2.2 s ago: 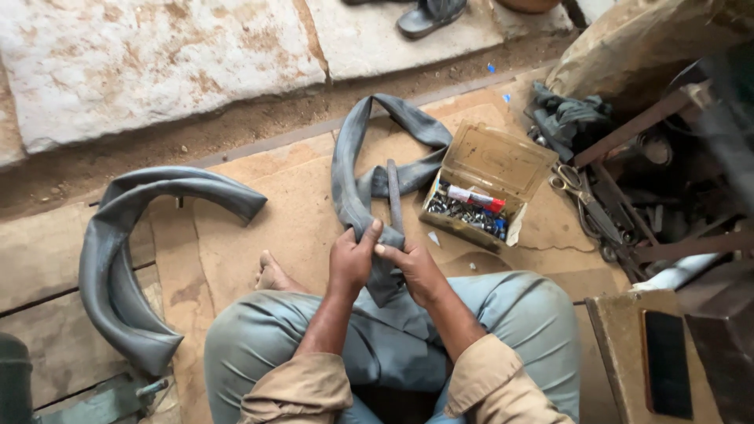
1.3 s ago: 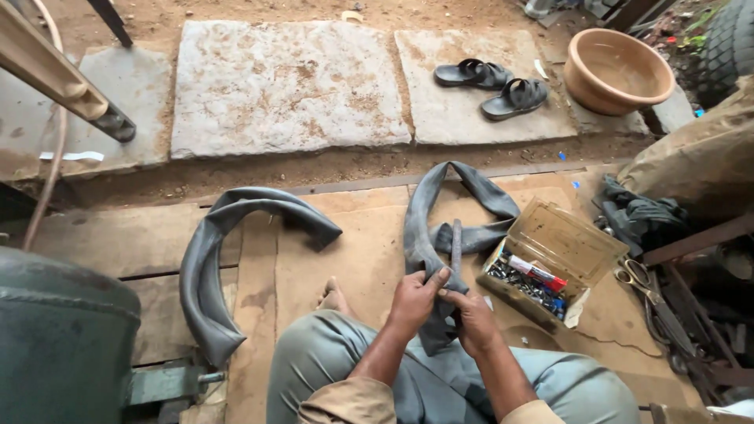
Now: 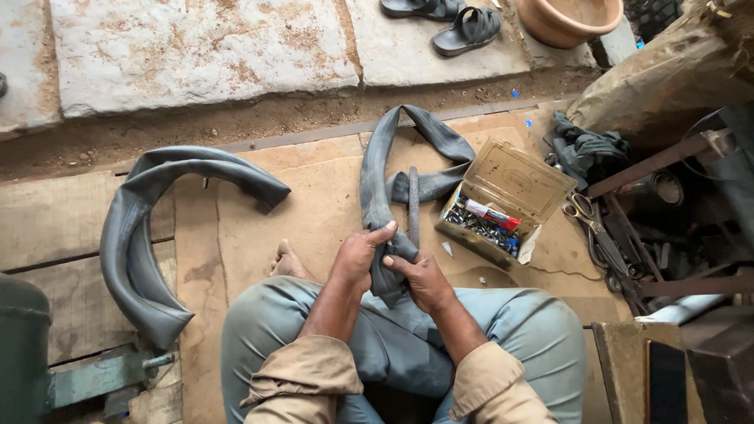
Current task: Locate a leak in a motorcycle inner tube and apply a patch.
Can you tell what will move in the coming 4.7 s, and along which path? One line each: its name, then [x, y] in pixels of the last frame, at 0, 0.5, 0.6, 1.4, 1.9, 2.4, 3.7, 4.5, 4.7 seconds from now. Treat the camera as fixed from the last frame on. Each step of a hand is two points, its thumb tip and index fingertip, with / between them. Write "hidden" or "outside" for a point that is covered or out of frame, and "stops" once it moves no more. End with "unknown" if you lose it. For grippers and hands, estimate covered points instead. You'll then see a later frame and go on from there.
grey rubber inner tube: [376, 207] [374, 207] [374, 207] [374, 204] [371, 202] [370, 198] [386, 189] [382, 195] [376, 202]
metal pliers: hidden hidden hidden hidden hidden hidden [616, 259] [604, 240] [580, 233]
left hand: [391, 224]/[397, 233] [395, 224]/[400, 234] [396, 224]/[401, 233] [387, 224]/[393, 232] [392, 219]/[394, 226] [406, 246]/[397, 218] [409, 238]/[397, 204] [406, 246]/[394, 206] [401, 247]/[383, 211]
right hand: [389, 260]/[382, 252] [393, 252]/[385, 252] [402, 244]/[390, 246] [403, 239]/[391, 237] [410, 231]/[398, 242] [410, 231]/[409, 216] [621, 262]/[624, 258] [626, 214]/[617, 228] [607, 191]/[601, 209]

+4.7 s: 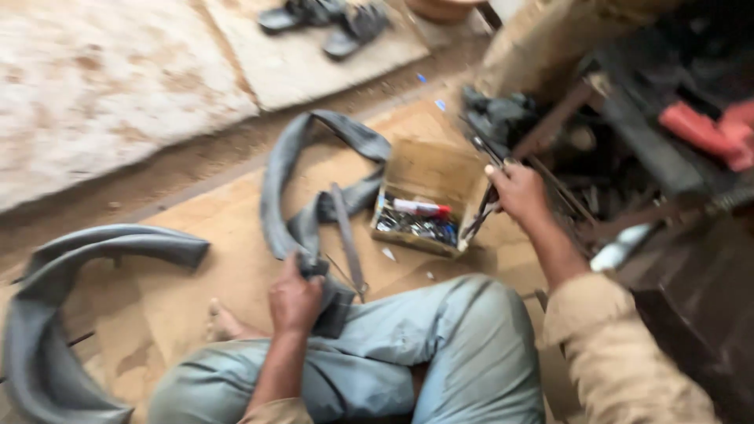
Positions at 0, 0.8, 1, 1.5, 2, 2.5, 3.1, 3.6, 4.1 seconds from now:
metal pliers: [483, 212] [343, 294] [358, 288] [373, 281] [344, 271] [338, 276] [338, 278] [339, 284] [339, 271]
left hand: [318, 275]/[291, 244] [299, 273]/[287, 263] [300, 270]/[285, 261] [312, 271]/[294, 263] [318, 280]/[309, 268] [321, 286]/[311, 270] [321, 283]/[309, 273] [317, 280]/[302, 276] [320, 275]/[291, 269]
right hand: [493, 167]/[495, 185] [368, 298]/[370, 311] [370, 294]/[371, 317] [361, 291]/[372, 283] [351, 290]/[360, 283] [345, 295]/[358, 286] [340, 301]/[360, 292] [343, 299]/[350, 307] [339, 292]/[348, 291]

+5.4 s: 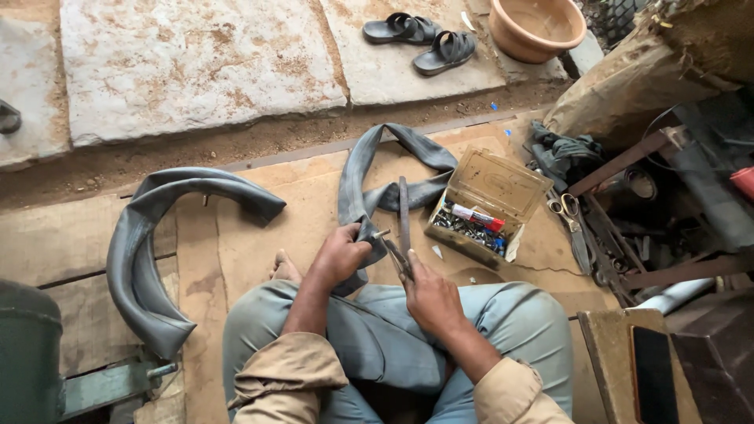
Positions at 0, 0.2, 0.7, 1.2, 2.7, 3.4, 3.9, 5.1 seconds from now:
metal pliers: [399, 261] [399, 258] [399, 253] [401, 252] [398, 254] [401, 257] [402, 258] [401, 245]
left hand: [367, 247]/[372, 242] [367, 246]/[372, 240] [367, 243]/[370, 237] [366, 243]/[368, 237] [388, 259]/[384, 251] [383, 261]/[382, 259] [384, 264]/[381, 256] [374, 231]/[377, 239]
right hand: [403, 277]/[410, 252] [405, 277]/[413, 247] [400, 268]/[416, 262] [403, 272]/[399, 269] [405, 268]/[413, 284] [413, 265]/[419, 283] [419, 263]/[422, 280] [405, 257]/[411, 275]

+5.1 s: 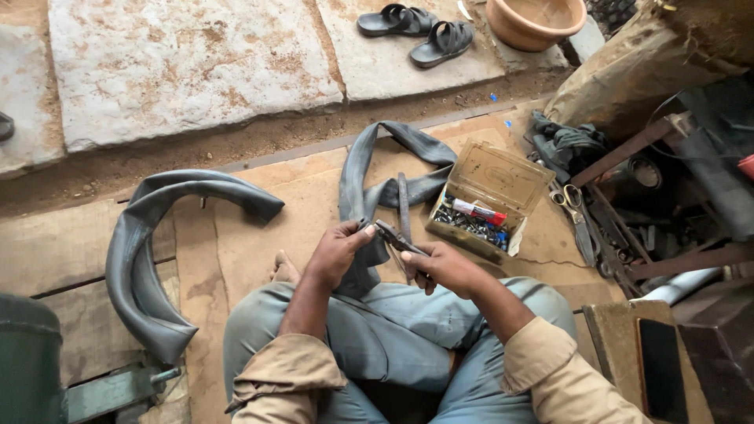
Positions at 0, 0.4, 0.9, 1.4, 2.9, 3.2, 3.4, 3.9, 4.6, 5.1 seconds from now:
grey rubber inner tube: [352, 207] [347, 202] [344, 210] [336, 202] hidden [361, 171] stops
metal pliers: [399, 243] [410, 236] [421, 241] [427, 236] stops
black smartphone: [660, 369] [660, 369] [660, 369] [660, 369] outside outside outside outside stops
small wooden stool: [624, 359] [624, 359] [624, 359] [624, 359] [624, 359] [624, 359] [624, 359] [701, 356] [673, 405] [675, 382]
left hand: [372, 230]/[374, 237] [353, 226]/[359, 226] [361, 245]/[363, 238] [345, 236]/[344, 245] unknown
right hand: [403, 255]/[409, 273] [412, 251]/[419, 256] [426, 261]/[432, 248] [627, 308]/[640, 307] outside outside outside [624, 288]/[621, 289] [602, 313]/[606, 319] [604, 309]/[602, 312]

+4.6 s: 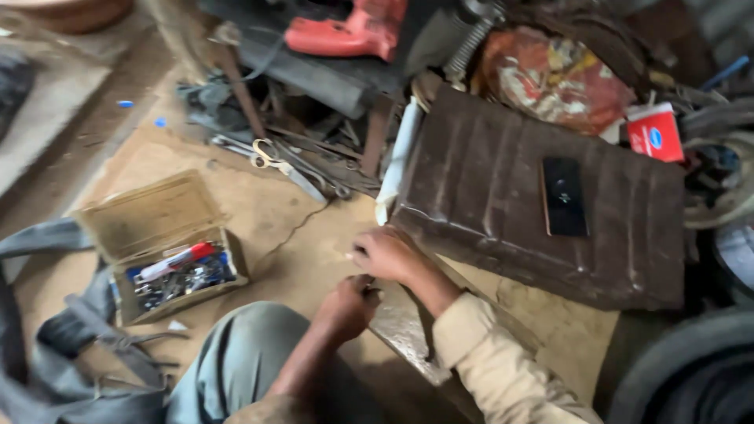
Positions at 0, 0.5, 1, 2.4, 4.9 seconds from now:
small wooden stool: [412, 327] [403, 312] [402, 289] [390, 262] hidden
left hand: [377, 295]/[370, 280] [354, 273]/[350, 278] [345, 103]/[330, 107] [269, 233]/[265, 217] [342, 96]/[296, 56]
right hand: [352, 255]/[363, 251] [347, 254]/[353, 252] [351, 280]/[367, 277] [374, 69]/[371, 66] unknown

